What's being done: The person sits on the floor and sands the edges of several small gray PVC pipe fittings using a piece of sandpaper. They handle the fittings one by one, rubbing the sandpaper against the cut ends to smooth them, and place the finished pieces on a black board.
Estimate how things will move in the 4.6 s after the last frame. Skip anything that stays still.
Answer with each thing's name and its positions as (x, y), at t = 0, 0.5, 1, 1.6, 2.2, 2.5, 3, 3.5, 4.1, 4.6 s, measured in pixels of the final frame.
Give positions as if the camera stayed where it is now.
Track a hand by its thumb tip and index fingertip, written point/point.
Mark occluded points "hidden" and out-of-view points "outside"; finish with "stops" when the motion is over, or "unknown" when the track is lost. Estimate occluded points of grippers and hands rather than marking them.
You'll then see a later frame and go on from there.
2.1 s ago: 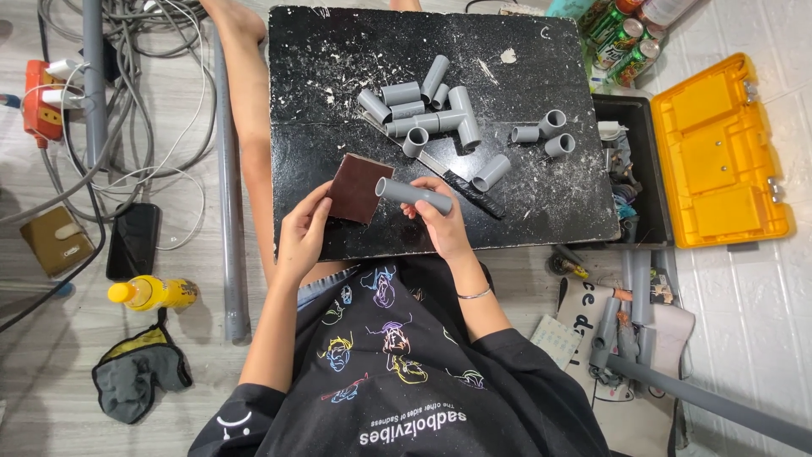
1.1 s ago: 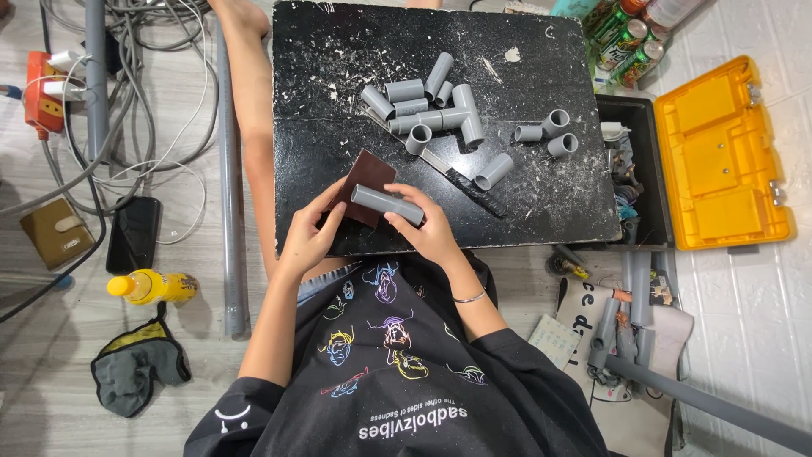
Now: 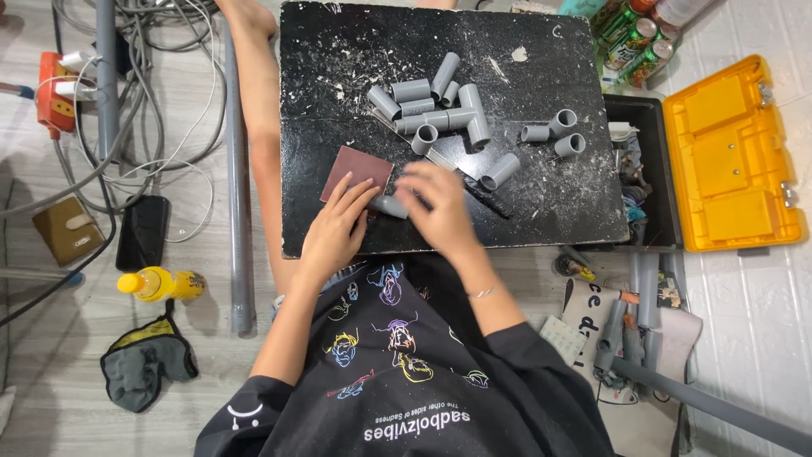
reddish-brown sandpaper: (357, 176) (356, 176) (356, 171) (348, 171) (360, 165) (357, 170) (361, 168) (360, 170) (377, 187) (375, 187)
short gray PVC pipe: (388, 206) (391, 206) (391, 201) (383, 199) (388, 200) (391, 201) (385, 190) (410, 168) (417, 187) (405, 176)
left hand: (363, 211)/(379, 185) (364, 214)/(377, 186) (366, 211)/(379, 182) (361, 210)/(373, 181) (367, 209)/(376, 187) (369, 210)/(380, 183) (374, 204)/(373, 181) (389, 206)/(347, 157) (387, 223)/(368, 172) (387, 222)/(370, 172)
right hand: (400, 186)/(398, 175) (455, 99)/(457, 83) outside (377, 27)/(397, 3) (354, 217)/(337, 182) (412, 221)/(408, 221) (435, 220)/(445, 181) (424, 167)/(422, 158) (405, 181)/(422, 170) (384, 189)/(394, 177)

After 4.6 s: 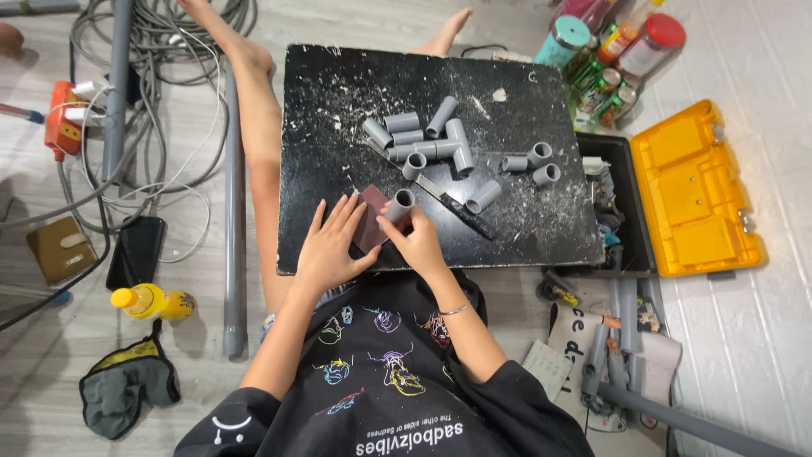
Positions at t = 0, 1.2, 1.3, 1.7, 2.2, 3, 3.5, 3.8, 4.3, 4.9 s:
short gray PVC pipe: (396, 208) (400, 216) (400, 213) (403, 211) (385, 206) (381, 209) (370, 216) stops
right hand: (376, 220)/(386, 209) (382, 225)/(389, 217) (382, 224)/(389, 216) (386, 222)/(396, 214) (366, 215)/(377, 207) (363, 218)/(376, 204) (359, 225)/(367, 211) (361, 228)/(368, 216) stops

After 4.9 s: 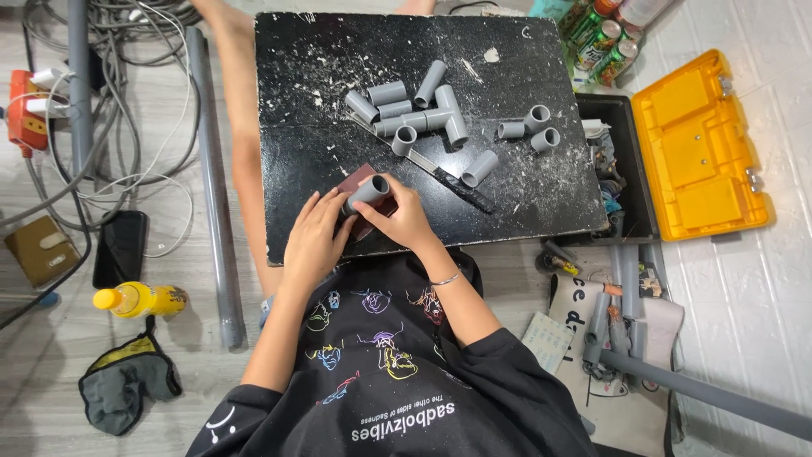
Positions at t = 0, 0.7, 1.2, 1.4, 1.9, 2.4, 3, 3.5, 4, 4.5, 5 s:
reddish-brown sandpaper: (358, 198) (359, 195) (356, 198) (360, 165) (362, 208) (367, 206) (366, 209) (367, 206) (306, 172) (348, 189) (360, 201)
short gray PVC pipe: (365, 196) (366, 199) (369, 192) (376, 182) (392, 170) (380, 180) (397, 178) (404, 191) (412, 172) (386, 181) (394, 175)
left hand: (357, 216)/(348, 193) (362, 221)/(347, 185) (372, 232)/(341, 185) (365, 227)/(345, 186) (373, 232)/(340, 204) (385, 252)/(349, 177) (384, 252)/(351, 178) (368, 240)/(358, 179) (316, 198)/(262, 159) (369, 223)/(329, 157) (379, 239)/(353, 175)
right hand: (355, 205)/(362, 189) (357, 204)/(362, 189) (357, 197)/(364, 183) (363, 186)/(369, 167) (373, 172)/(381, 157) (359, 189)/(368, 176) (377, 176)/(380, 178) (401, 184)/(391, 170) (413, 166)/(409, 155) (369, 180)/(376, 172) (390, 169)/(392, 161)

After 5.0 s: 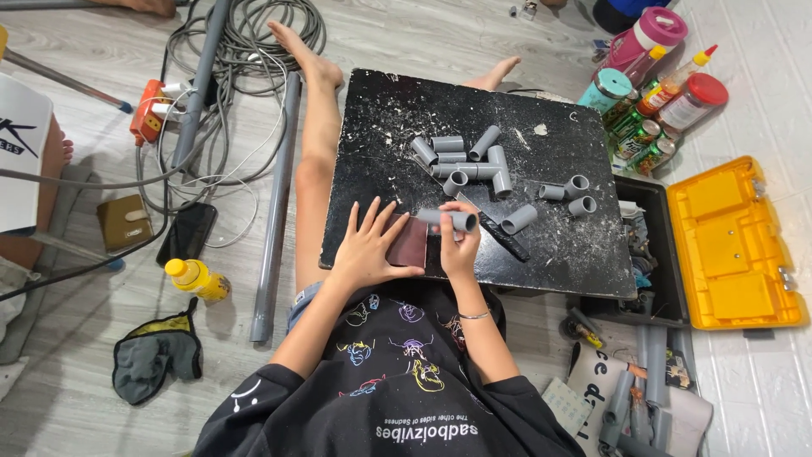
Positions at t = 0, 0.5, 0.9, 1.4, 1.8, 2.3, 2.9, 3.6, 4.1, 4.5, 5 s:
short gray PVC pipe: (445, 220) (420, 229) (427, 222) (421, 226) (428, 222) (417, 226) (414, 227) (468, 217) (465, 229) (432, 233) (427, 242)
right hand: (443, 214)/(446, 208) (400, 238)/(408, 226) (409, 222)/(417, 211) (404, 231)/(413, 219) (410, 225)/(416, 213) (401, 231)/(409, 224) (395, 237)/(412, 230) (465, 213)/(474, 207) (470, 213)/(470, 216) (416, 227)/(423, 218) (412, 237)/(424, 239)

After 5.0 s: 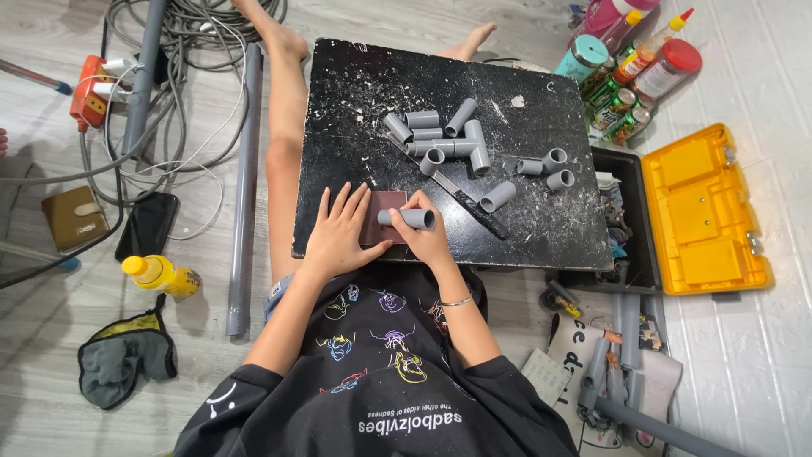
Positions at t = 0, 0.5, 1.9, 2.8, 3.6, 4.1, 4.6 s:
left hand: (391, 245)/(367, 193) (390, 245)/(365, 193) (286, 225)/(282, 212) (391, 245)/(373, 190) stops
right hand: (390, 214)/(402, 214) (383, 216)/(387, 203) (390, 207)/(395, 198) (388, 210)/(393, 204) (386, 212)/(393, 202) stops

